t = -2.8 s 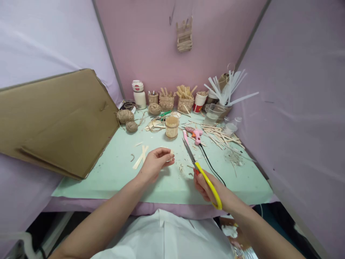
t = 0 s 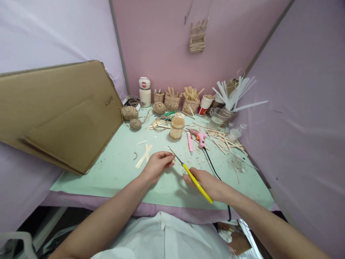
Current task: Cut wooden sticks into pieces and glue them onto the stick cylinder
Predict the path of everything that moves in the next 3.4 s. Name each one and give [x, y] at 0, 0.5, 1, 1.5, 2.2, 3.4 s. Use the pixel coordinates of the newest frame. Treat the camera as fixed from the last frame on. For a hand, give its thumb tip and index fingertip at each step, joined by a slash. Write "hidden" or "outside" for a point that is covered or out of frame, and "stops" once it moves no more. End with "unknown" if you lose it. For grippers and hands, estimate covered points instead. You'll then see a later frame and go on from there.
yellow-handled scissors: [188, 171] [187, 170] [186, 170] [185, 168] [206, 165] [189, 153]
small wooden stick piece: [174, 156] [172, 155] [172, 156] [170, 158] [186, 174] [177, 169]
left hand: [176, 156]/[175, 157] [176, 155]/[174, 156] [175, 156]/[173, 157] [174, 157]/[172, 158] [188, 176]/[185, 172] [179, 169]/[177, 166]
right hand: [183, 178]/[193, 183] [181, 176]/[193, 183] [181, 176]/[194, 186] [179, 173]/[193, 183] [190, 176]/[199, 176] [176, 164]/[181, 163]

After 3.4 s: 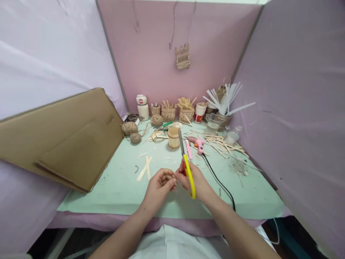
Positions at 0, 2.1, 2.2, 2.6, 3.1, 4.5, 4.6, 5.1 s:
yellow-handled scissors: [186, 161] hidden hidden [200, 193] [198, 195] [203, 201] [204, 202] [206, 205]
small wooden stick piece: [175, 178] [193, 184] [189, 175] [184, 169] [185, 173] [188, 178] [188, 178] [189, 181]
left hand: [177, 178]/[175, 175] [194, 187]/[194, 185] [191, 180]/[190, 178] [184, 171]/[184, 169] [185, 176]/[186, 175] [189, 178]/[188, 177] [189, 178]/[189, 178] [190, 181]/[190, 181]

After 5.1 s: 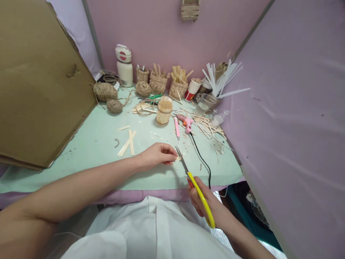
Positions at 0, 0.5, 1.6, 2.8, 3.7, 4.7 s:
yellow-handled scissors: [192, 179] [196, 177] [187, 170] [185, 171] [186, 172] [188, 174]
small wooden stick piece: [178, 158] [178, 157] [174, 147] [175, 149] [175, 150] [175, 153]
left hand: [179, 158]/[178, 158] [179, 158]/[177, 157] [177, 150]/[176, 148] [180, 151]/[175, 151] [178, 152]/[175, 152] [178, 155]/[176, 156]
right hand: [188, 186]/[191, 193] [191, 182]/[192, 189] [180, 176]/[186, 181] [179, 179]/[186, 181] [179, 180]/[185, 182] [183, 183]/[187, 187]

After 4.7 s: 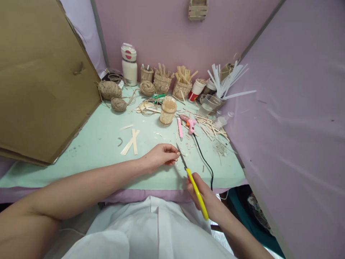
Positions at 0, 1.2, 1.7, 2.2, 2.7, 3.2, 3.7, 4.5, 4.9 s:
yellow-handled scissors: [191, 176] [204, 146] [192, 143] [195, 159] [185, 164] stops
small wooden stick piece: [179, 153] [182, 159] [180, 156] [173, 138] [174, 141] [174, 143] stops
left hand: [181, 156]/[179, 156] [185, 162]/[184, 158] [182, 160]/[182, 153] [172, 136]/[170, 136] [175, 140]/[172, 140] [176, 143]/[173, 143] stops
right hand: [186, 184]/[190, 188] [186, 158]/[194, 151] [181, 155]/[189, 150] [188, 164]/[189, 169] [180, 169]/[181, 175] [179, 169]/[181, 175] [178, 170]/[181, 175] [179, 170]/[178, 174] [178, 171]/[180, 176]

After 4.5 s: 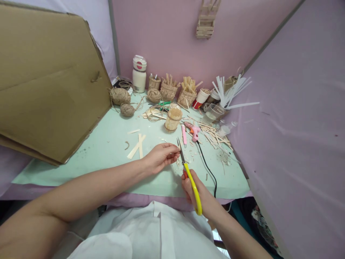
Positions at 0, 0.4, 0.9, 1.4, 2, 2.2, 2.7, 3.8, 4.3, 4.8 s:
yellow-handled scissors: [188, 170] [189, 171] [191, 173] [190, 173] [192, 175] [194, 175] [193, 177] [196, 152] [203, 150] [190, 167]
small wooden stick piece: [180, 150] [180, 151] [181, 152] [181, 151] [180, 154] [181, 154] [181, 155] [183, 164] [185, 160] [179, 148]
left hand: [180, 150]/[178, 150] [180, 151]/[178, 151] [184, 152]/[181, 152] [185, 150]/[181, 153] [183, 154]/[180, 158] [184, 155]/[180, 158] [184, 156]/[181, 159] [180, 167]/[181, 170] [186, 161]/[185, 163] [181, 147]/[178, 150]
right hand: [184, 176]/[182, 181] [183, 177]/[184, 183] [186, 178]/[188, 184] [185, 179]/[189, 183] [189, 179]/[189, 186] [193, 180]/[189, 187] [189, 185]/[191, 191] [183, 163]/[192, 160] [187, 156]/[192, 157] [184, 172]/[185, 177]

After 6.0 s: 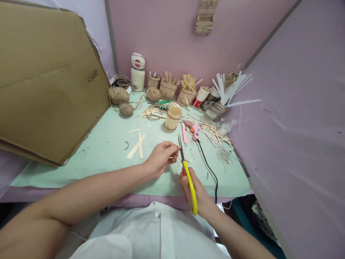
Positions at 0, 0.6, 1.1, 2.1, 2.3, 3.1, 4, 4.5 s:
yellow-handled scissors: [187, 168] [194, 178] [206, 166] [196, 167] [193, 170] [188, 170] [194, 177] [198, 176]
small wooden stick piece: [180, 147] [182, 155] [186, 165] [184, 152] [183, 151] [181, 150] [184, 154] [183, 156]
left hand: [182, 147]/[177, 151] [184, 156]/[180, 158] [188, 167]/[186, 169] [185, 151]/[182, 154] [184, 150]/[181, 153] [181, 149]/[178, 153] [185, 156]/[183, 159] [185, 157]/[183, 160]
right hand: [181, 173]/[182, 180] [187, 185]/[194, 190] [195, 174]/[200, 177] [188, 171]/[193, 176] [187, 174]/[192, 181] [181, 176]/[186, 181] [188, 184]/[191, 190] [192, 182]/[196, 186]

